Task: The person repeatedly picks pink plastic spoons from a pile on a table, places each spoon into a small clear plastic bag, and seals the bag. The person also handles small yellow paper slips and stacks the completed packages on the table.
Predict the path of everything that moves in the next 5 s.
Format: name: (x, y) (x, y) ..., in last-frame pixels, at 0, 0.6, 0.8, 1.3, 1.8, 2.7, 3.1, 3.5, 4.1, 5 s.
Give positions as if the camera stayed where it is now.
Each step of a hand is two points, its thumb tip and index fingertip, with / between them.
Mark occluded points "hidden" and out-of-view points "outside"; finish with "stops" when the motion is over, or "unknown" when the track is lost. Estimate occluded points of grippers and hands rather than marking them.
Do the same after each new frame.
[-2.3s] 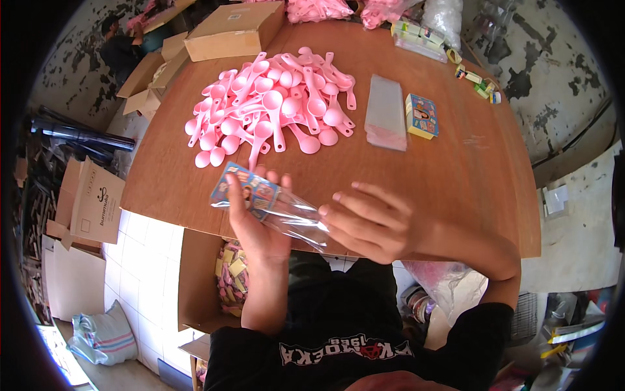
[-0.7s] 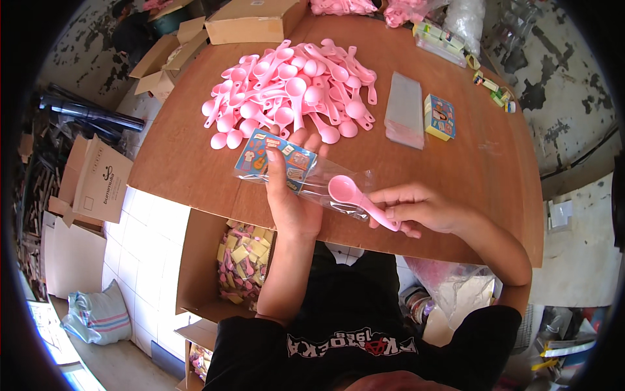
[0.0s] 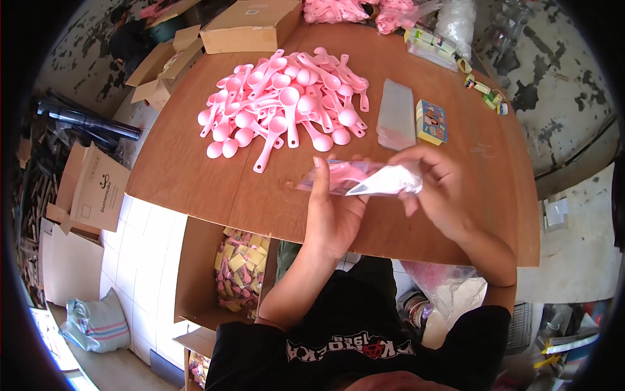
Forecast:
clear plastic bag: (361, 179) (394, 180) (389, 198) (397, 207) (391, 207) (381, 181) (393, 175) (377, 190) (379, 197) (377, 202)
printed card with yellow back: (332, 180) (393, 209) (377, 234) (389, 238) (382, 238) (376, 199) (396, 192) (373, 206) (377, 211) (374, 214)
pink plastic spoon: (353, 174) (386, 186) (377, 198) (376, 204) (375, 210) (368, 181) (381, 166) (368, 173) (370, 181) (368, 185)
left hand: (316, 158)/(342, 153) (384, 172)/(376, 139) (382, 167)/(387, 153) (388, 193)/(395, 175) (378, 183)/(386, 163) (367, 156)/(367, 141) (386, 169)/(387, 144) (372, 171)/(372, 156) (362, 173)/(366, 162) (351, 177)/(364, 172)
right hand: (401, 170)/(391, 165) (409, 148)/(414, 161) (406, 155)/(412, 162) (413, 179)/(412, 171) (462, 137)/(456, 146) (483, 124)/(481, 109) (397, 171)/(389, 160) (396, 169)/(389, 160) (400, 176)/(393, 170) (406, 187)/(394, 184)

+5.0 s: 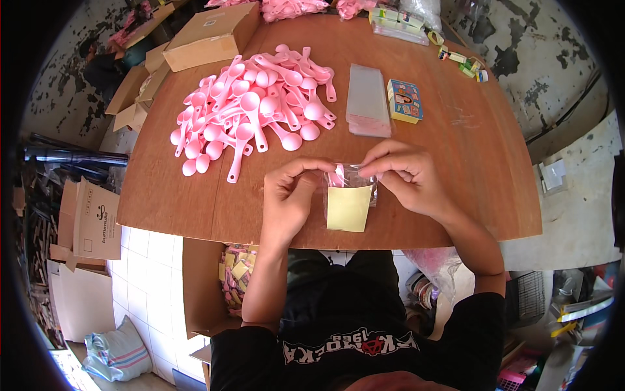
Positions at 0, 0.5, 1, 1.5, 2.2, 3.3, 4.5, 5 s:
clear plastic bag: (350, 195) (320, 274) hidden hidden hidden hidden hidden hidden
printed card with yellow back: (349, 208) (312, 284) hidden hidden hidden hidden hidden hidden
pink plastic spoon: (337, 179) (312, 262) hidden hidden hidden hidden hidden hidden
clear plastic bag: hidden hidden (368, 101) (365, 100) (338, 146) (337, 191) (339, 188) (343, 196)
printed card with yellow back: (405, 99) (405, 99) (405, 99) (405, 99) (405, 99) (366, 141) (367, 147) (342, 197)
left hand: (318, 174)/(331, 166) (308, 268)/(311, 246) (310, 302)/(314, 282) (342, 135)/(350, 121) (336, 145)/(341, 135) (341, 172)/(342, 170) (342, 175)/(343, 154) (351, 184)/(353, 161)
right hand: (379, 174)/(364, 174) (372, 168)/(367, 159) (368, 117)/(369, 112) (372, 104)/(369, 106) (410, 110)/(404, 95) (395, 130)/(394, 122) (402, 139)/(404, 127) (366, 193)/(359, 176)

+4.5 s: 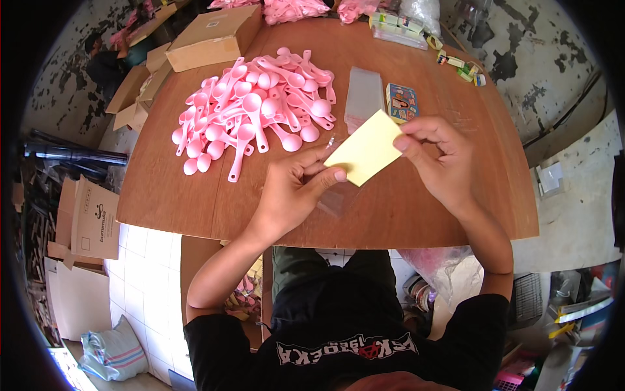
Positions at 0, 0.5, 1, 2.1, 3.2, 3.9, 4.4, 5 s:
clear plastic bag: (339, 188) (342, 195) (333, 146) (244, 197) (274, 171) (297, 175) (325, 176) (354, 164)
printed card with yellow back: (366, 148) (342, 196) (325, 146) (231, 192) (253, 166) (273, 165) (320, 173) (351, 179)
pink plastic spoon: (323, 112) (323, 112) (323, 112) (312, 110) (356, 164) (339, 187) (332, 172) (349, 159)
left hand: (342, 175)/(343, 155) (350, 184)/(352, 162) (333, 216)/(318, 189) (200, 179)/(228, 158) (221, 142)/(251, 136) (237, 140)/(269, 132) (286, 142)/(319, 140) (363, 158)/(359, 131)
right hand: (400, 140)/(402, 129) (365, 192)/(359, 176) (371, 160)/(365, 148) (310, 115)/(311, 105) (394, 188)/(391, 186) (378, 213)/(380, 210) (377, 188)/(373, 180) (384, 141)/(377, 135)

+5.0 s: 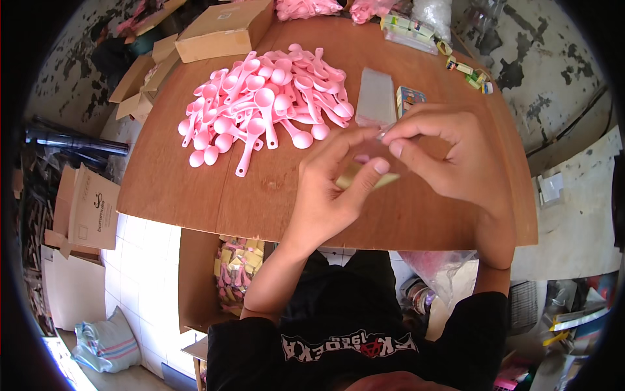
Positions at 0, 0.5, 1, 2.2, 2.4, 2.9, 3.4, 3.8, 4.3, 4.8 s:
clear plastic bag: (369, 164) (381, 194) (380, 196) (367, 170) (366, 179) (364, 191) (323, 277) hidden hidden hidden
printed card with yellow back: (367, 179) (372, 215) (366, 220) (366, 178) (365, 184) (360, 193) (318, 280) hidden hidden hidden
pink plastic spoon: (363, 159) (363, 177) (363, 194) (363, 198) (363, 199) (357, 211) hidden hidden hidden hidden
clear plastic bag: hidden hidden hidden hidden hidden hidden (377, 105) (377, 105) (375, 108) (375, 150)
left hand: (377, 159)/(374, 132) (369, 178)/(375, 163) (358, 174)/(367, 153) (359, 148)/(365, 136) (357, 159)/(361, 148) (334, 164)/(350, 162) (305, 277)/(317, 260) (251, 279)/(254, 265) (360, 160)/(369, 137) (363, 154)/(373, 137)
right hand: (400, 144)/(394, 137) (395, 165)/(394, 156) (436, 124)/(430, 131) (383, 159)/(375, 152) (384, 156)/(377, 151) (396, 172)/(382, 169) (379, 194)/(376, 181) (381, 120)/(382, 119) (387, 112)/(385, 116) (393, 166)/(395, 162)

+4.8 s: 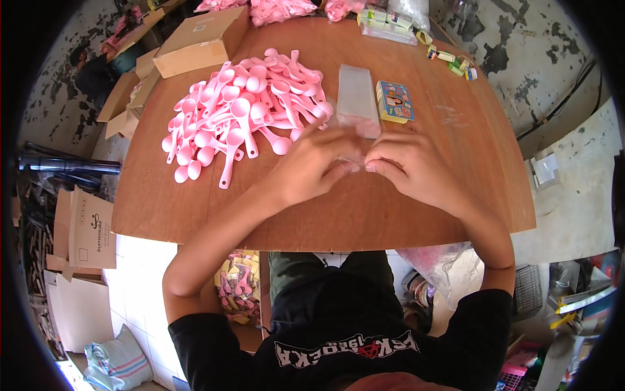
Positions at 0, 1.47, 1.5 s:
clear plastic bag: (352, 152) (340, 192) (339, 192)
printed card with yellow back: (394, 100) (353, 159) (352, 158)
left hand: (344, 155)/(352, 137) (345, 178)/(335, 132) (345, 178)/(335, 132)
right hand: (375, 164)/(377, 160) (382, 139)/(380, 133) (381, 140)/(378, 134)

